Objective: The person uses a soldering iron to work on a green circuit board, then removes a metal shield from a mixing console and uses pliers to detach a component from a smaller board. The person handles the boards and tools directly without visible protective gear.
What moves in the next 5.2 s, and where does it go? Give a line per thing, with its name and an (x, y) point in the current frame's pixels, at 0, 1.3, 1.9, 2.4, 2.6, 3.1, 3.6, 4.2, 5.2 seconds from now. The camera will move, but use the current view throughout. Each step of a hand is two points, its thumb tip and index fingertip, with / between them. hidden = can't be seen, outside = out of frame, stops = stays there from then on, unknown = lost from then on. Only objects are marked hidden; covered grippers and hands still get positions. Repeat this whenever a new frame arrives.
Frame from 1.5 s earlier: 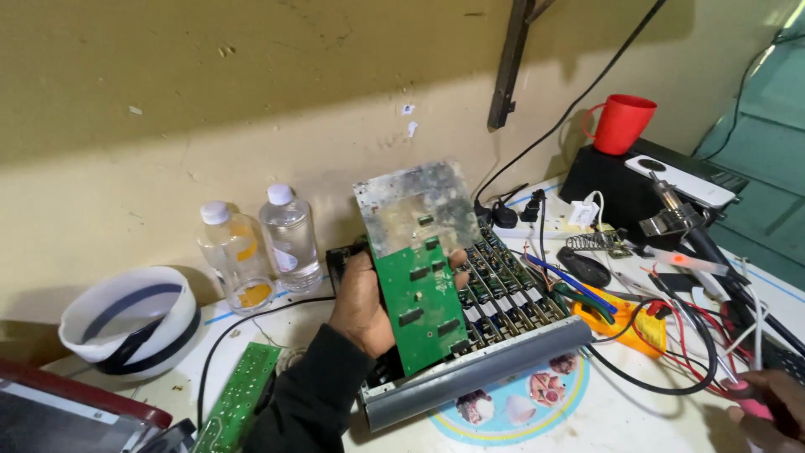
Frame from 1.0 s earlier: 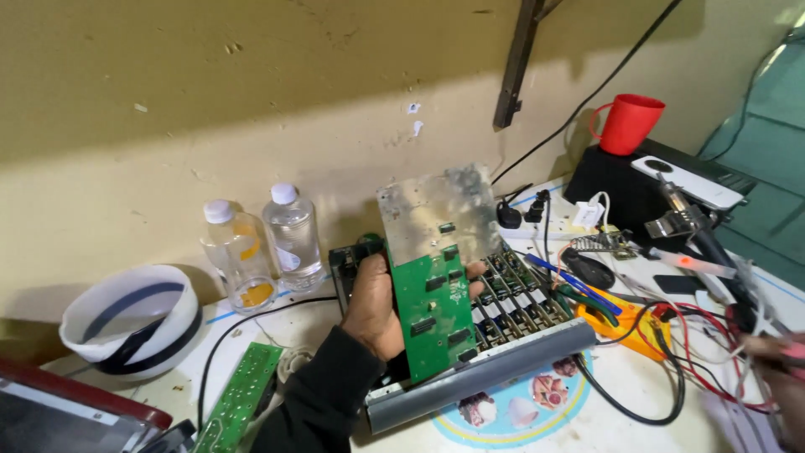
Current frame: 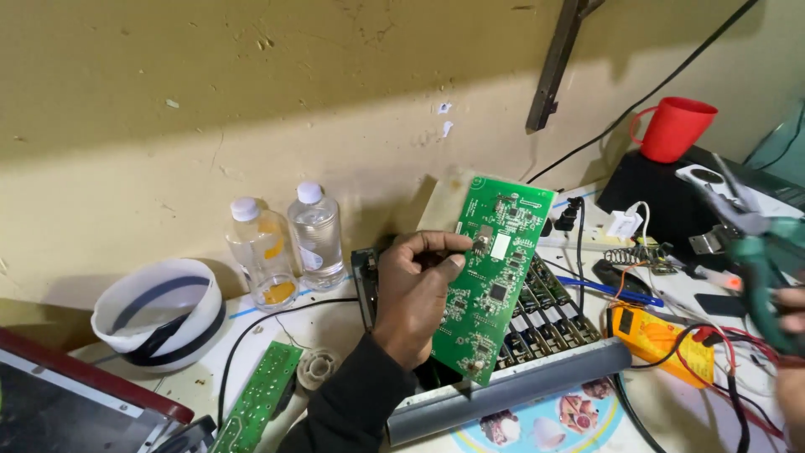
green circuit board with black connectors: (493, 279) (559, 295) (596, 323) (593, 338) (590, 339) (637, 328) (556, 348) (553, 347) (498, 282)
metal shield plate: (450, 208) (511, 211) (540, 228) (505, 267) (503, 271) (547, 268) (492, 275) (504, 262) (503, 227)
green-handled pliers: (752, 252) (492, 297) (493, 262) (464, 265) (464, 263) (485, 268) (466, 234) (506, 273) (491, 283)
pink and black screwdriver: hidden (593, 330) (672, 296) (662, 320) (652, 307) (710, 289) (620, 293) (616, 297) (576, 315)
left hand: (460, 260)/(469, 247) (480, 242)/(491, 288) (521, 231)/(518, 280) (530, 259)/(470, 272) (528, 262)/(471, 271) (560, 266)/(491, 285) (492, 242)/(457, 262) (530, 290)/(487, 281) (480, 234)/(499, 245)
right hand: outside/(797, 271) (571, 324)/(582, 297) (619, 327)/(620, 295) (606, 354)/(593, 317) (602, 357)/(588, 321) (651, 357)/(593, 308) (569, 333)/(577, 316) (571, 336)/(591, 314) (553, 283)/(524, 252)

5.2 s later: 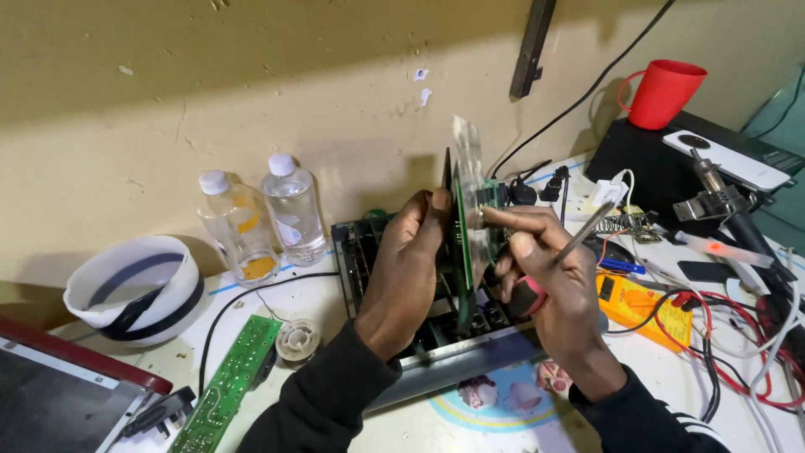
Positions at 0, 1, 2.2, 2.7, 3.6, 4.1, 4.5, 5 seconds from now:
green circuit board with black connectors: (465, 245) (527, 228) (556, 225) stops
metal shield plate: (470, 189) (578, 272) (588, 271) (583, 267) (593, 270) stops
green-handled pliers: (455, 245) (474, 311) (498, 293) (493, 259) (514, 274) stops
pink and black screwdriver: (543, 277) (543, 336) (543, 325) (543, 321) stops
left hand: (445, 195)/(468, 209) (499, 252)/(507, 268) (510, 289)/(498, 308) (493, 294)/(476, 316) (509, 317)/(494, 313) (513, 325)/(493, 317) (512, 324)/(496, 319) (500, 324)/(500, 298)
right hand: (520, 244)/(494, 215) (615, 250)/(543, 217) (625, 254)/(582, 210) (625, 247)/(586, 207) (640, 252)/(569, 195) stops

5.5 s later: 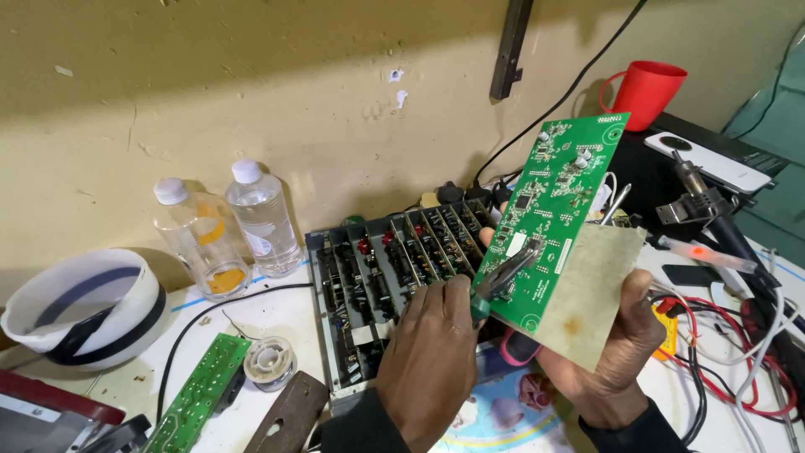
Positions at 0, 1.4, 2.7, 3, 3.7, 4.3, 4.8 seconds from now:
green circuit board with black connectors: (553, 220) (541, 203) (573, 221) (580, 230) (459, 144) (461, 143) (444, 150)
metal shield plate: (591, 296) (537, 304) (549, 343) (550, 347) (425, 256) (428, 254) (422, 258)
green-handled pliers: (496, 284) (470, 299) (472, 299) (474, 300) hidden hidden hidden
pink and black screwdriver: (519, 346) (583, 224) hidden hidden (590, 271) (609, 280) (613, 260)
left hand: (471, 324)/(468, 281) (480, 334)/(479, 328) (428, 337)/(445, 327) (432, 336)/(444, 323) (459, 333)/(423, 335) (454, 327)/(472, 278) (453, 347)/(471, 276)
right hand: (646, 282)/(561, 194) (587, 308)/(544, 211) unknown

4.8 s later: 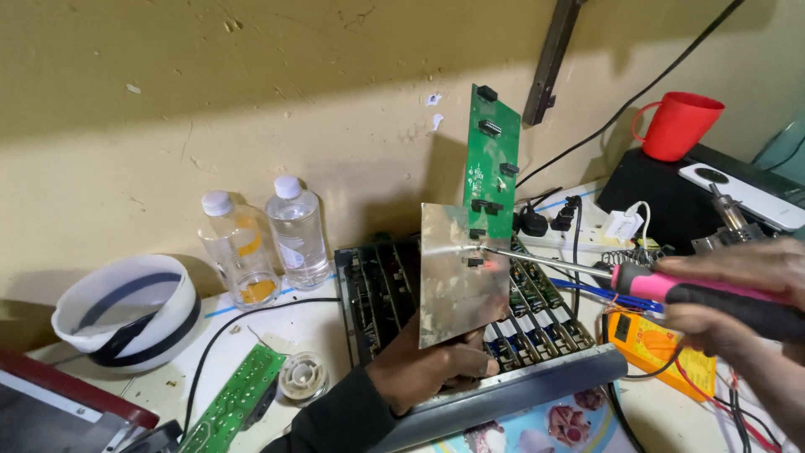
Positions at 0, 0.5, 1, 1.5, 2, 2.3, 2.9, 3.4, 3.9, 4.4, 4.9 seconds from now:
green circuit board with black connectors: (491, 170) (488, 170) (496, 175) (507, 175) (511, 184) (509, 179) (499, 179) (502, 179) (484, 258) (494, 275) (498, 280)
metal shield plate: (463, 273) (463, 267) (475, 266) (479, 263) (481, 257) (480, 252) (474, 250) (477, 249) (485, 220) (489, 215) (494, 216)
green-handled pliers: hidden hidden hidden hidden (452, 330) (453, 325) (449, 323) (447, 320) (441, 310) (451, 308) (458, 307)
pink and black screwdriver: (654, 287) (642, 271) (663, 259) (662, 256) (660, 252) (658, 238) (647, 229) (644, 232) (640, 242) (667, 276) (603, 332)
left hand: (493, 364)/(509, 294) (480, 368)/(459, 340) (482, 360)/(468, 343) (483, 366)/(492, 314) (484, 363)/(483, 306) (481, 363)/(480, 301) (483, 356)/(494, 307) (483, 355)/(488, 314) (487, 360)/(459, 337) (491, 357)/(469, 334) (493, 358)/(472, 334)
right hand: (696, 299)/(690, 262) (683, 293)/(656, 246) (714, 288)/(730, 255) (709, 254)/(695, 229) (709, 276)/(724, 220) (699, 264)/(718, 200) (713, 246)/(731, 186) (684, 218)/(688, 197) (690, 258)/(705, 220) (701, 295)/(718, 271) (601, 297)/(602, 291)

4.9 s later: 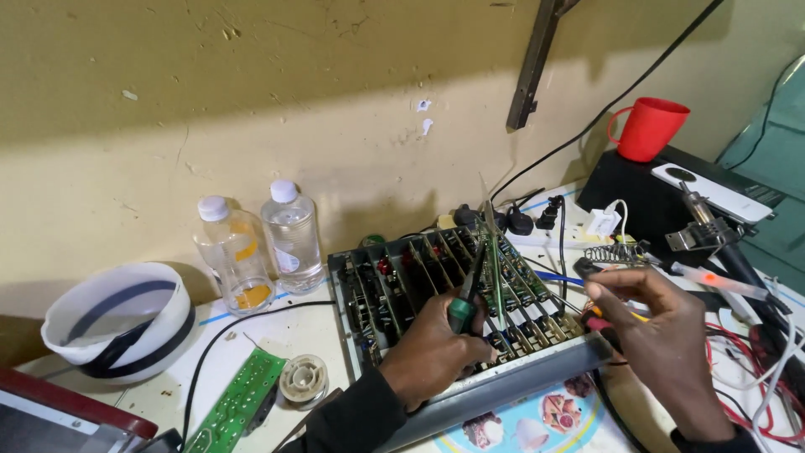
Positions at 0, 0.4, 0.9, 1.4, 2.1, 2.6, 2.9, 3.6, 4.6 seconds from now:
green circuit board with black connectors: (496, 277) (496, 274) (497, 274) (514, 265) (578, 255) (504, 286) (526, 292) (429, 368) (439, 394)
metal shield plate: (489, 216) (478, 209) (497, 212) (541, 223) (668, 226) (576, 240) (611, 249) (641, 282) (590, 330)
green-handled pliers: (464, 302) (460, 306) (465, 307) (483, 310) (315, 294) (262, 332) stops
pink and black screwdriver: (594, 322) hidden hidden hidden (625, 378) stops
left hand: (494, 352)/(474, 330) (495, 352)/(472, 333) (497, 353)/(482, 329) (514, 350)/(524, 310) (314, 327)/(323, 318) (427, 248)/(429, 247) (444, 257)/(443, 257) (396, 235)/(387, 273) (433, 243)/(416, 303)
right hand: (591, 290)/(591, 284) (497, 267)/(500, 253) (504, 280)/(504, 261) (523, 312)/(526, 271) (662, 279)/(659, 293) (613, 292)/(582, 261) (641, 285)/(599, 260) (637, 286)/(658, 267) (479, 371)/(444, 340)

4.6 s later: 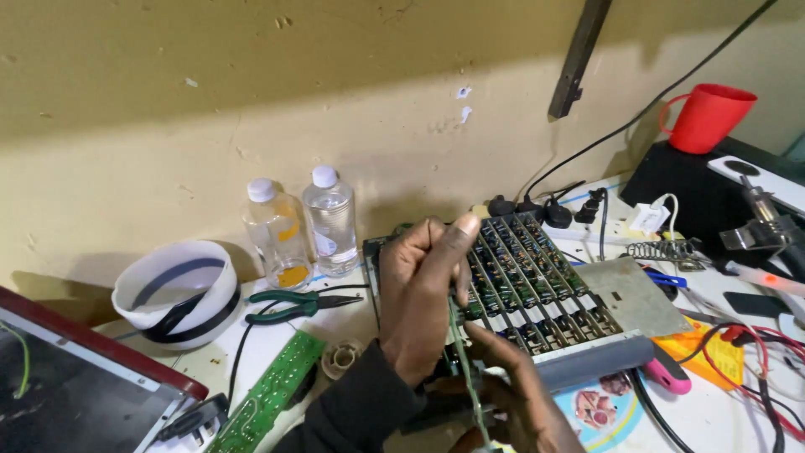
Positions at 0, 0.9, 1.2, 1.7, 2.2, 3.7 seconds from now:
green circuit board with black connectors: (468, 371) (553, 447) (557, 425) (675, 352) (675, 334) hidden
open mixing console chassis: (503, 308) (503, 308) (503, 308) (492, 318) (496, 322) (556, 242)
left hand: (470, 221)/(451, 279) (472, 234)/(474, 255) (556, 357)/(548, 356) (429, 237)/(420, 231) (407, 261)/(367, 245) (354, 197)/(388, 193)
right hand: (508, 354)/(473, 324) outside/(577, 444) outside/(572, 413) (655, 401)/(701, 351) (638, 339)/(690, 312) (728, 172)/(698, 184)

